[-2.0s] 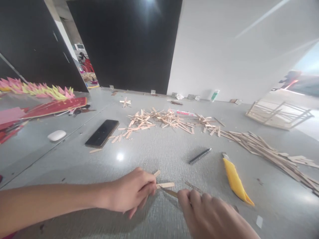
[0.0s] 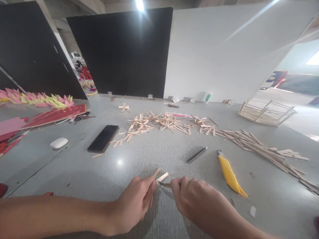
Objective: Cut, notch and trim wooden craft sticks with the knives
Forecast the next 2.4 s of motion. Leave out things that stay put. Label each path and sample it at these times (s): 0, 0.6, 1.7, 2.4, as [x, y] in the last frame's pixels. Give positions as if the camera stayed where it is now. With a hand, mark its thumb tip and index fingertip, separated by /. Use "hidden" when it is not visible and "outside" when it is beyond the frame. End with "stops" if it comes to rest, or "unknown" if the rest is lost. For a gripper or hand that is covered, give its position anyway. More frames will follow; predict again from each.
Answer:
right hand: [188, 187]/[185, 196] [185, 178]/[182, 184] [182, 179]/[179, 185] [181, 185]/[178, 191]

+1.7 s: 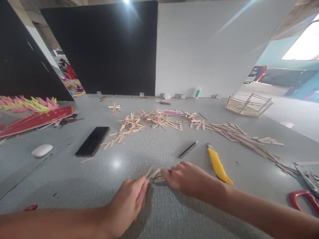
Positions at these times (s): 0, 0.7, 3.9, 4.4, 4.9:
short wooden craft stick: [155, 175] [154, 174] [154, 167] [155, 168] [152, 173]
left hand: [150, 184]/[144, 199] [150, 184]/[145, 200] [145, 176]/[155, 183] [147, 169]/[154, 183] [146, 179]/[140, 192]

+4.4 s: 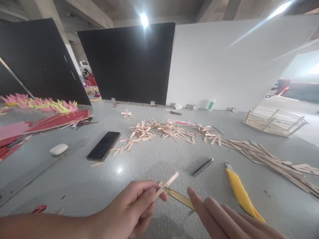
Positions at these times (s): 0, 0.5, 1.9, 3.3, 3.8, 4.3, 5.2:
short wooden craft stick: [167, 185] [162, 189] [163, 188] [162, 181] stops
slim brass-coloured craft knife: hidden [174, 199] hidden [172, 196] [172, 188] hidden hidden
left hand: [159, 185]/[165, 202] [154, 194]/[148, 210] [158, 195]/[147, 212] [160, 193]/[148, 203] [158, 191]/[148, 203] [159, 193]/[147, 203] [158, 189]/[145, 204]

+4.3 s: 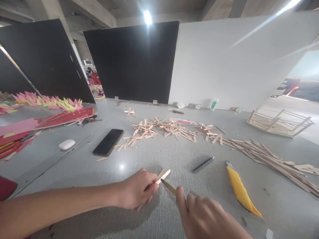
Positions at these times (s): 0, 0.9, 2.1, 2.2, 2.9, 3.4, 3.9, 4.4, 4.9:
short wooden craft stick: [163, 177] [163, 176] [164, 163] [167, 163] [169, 164] stops
slim brass-coloured craft knife: hidden hidden [180, 169] [180, 171] [181, 171] [178, 174] [177, 175] [181, 175] [182, 175]
left hand: [160, 187]/[149, 196] [159, 184]/[148, 196] [153, 166]/[157, 169] [154, 167]/[157, 169] [154, 170]/[161, 168] [155, 173]/[163, 172] [155, 173]/[164, 169] [155, 174]/[163, 170] [156, 173]/[163, 167]

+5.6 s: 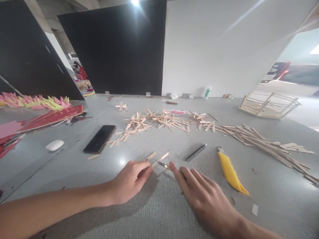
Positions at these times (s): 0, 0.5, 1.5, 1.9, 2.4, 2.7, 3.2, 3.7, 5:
short wooden craft stick: [160, 159] [164, 152] [159, 161] [159, 162] [161, 164] [164, 161] [166, 163] stops
slim brass-coloured craft knife: [166, 167] [172, 158] [167, 168] [167, 167] [169, 167] [171, 165] [171, 167] [174, 168] [176, 166]
left hand: [152, 168]/[142, 180] [148, 161]/[153, 167] [150, 169]/[163, 159] [147, 165]/[156, 152] [145, 164]/[152, 152] [146, 164]/[152, 152] [145, 163]/[150, 150] [145, 162]/[147, 145] [146, 162]/[149, 146]
right hand: [191, 182]/[173, 162] [184, 168]/[172, 155] [181, 177]/[167, 164] [181, 177]/[169, 163] [186, 176]/[171, 163] [187, 175]/[171, 161] [189, 177]/[171, 162] [184, 176]/[171, 161] [182, 171]/[175, 170]

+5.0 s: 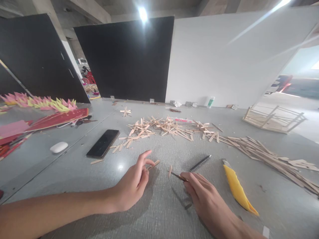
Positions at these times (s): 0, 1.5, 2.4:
left hand: [149, 170]/[152, 154] [150, 174]/[157, 166] [149, 177]/[166, 170]
right hand: [186, 183]/[178, 181] [190, 182]/[179, 169] [191, 187]/[177, 168]

